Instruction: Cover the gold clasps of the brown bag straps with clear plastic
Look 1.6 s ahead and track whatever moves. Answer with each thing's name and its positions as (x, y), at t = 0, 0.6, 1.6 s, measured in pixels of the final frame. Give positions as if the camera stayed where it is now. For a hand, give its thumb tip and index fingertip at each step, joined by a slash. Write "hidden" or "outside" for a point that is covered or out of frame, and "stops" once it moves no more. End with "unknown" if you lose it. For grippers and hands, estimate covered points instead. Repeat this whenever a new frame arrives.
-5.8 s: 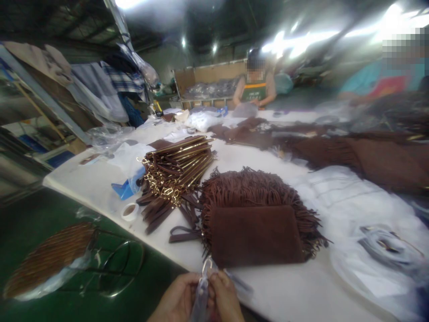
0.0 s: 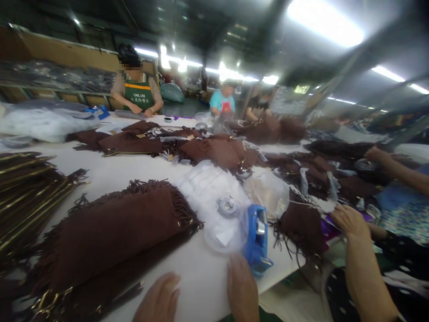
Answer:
small clear plastic sheet: (225, 236) (229, 233) (229, 264)
right hand: (224, 257)/(226, 248) (233, 255)/(232, 244) (236, 294)/(229, 275)

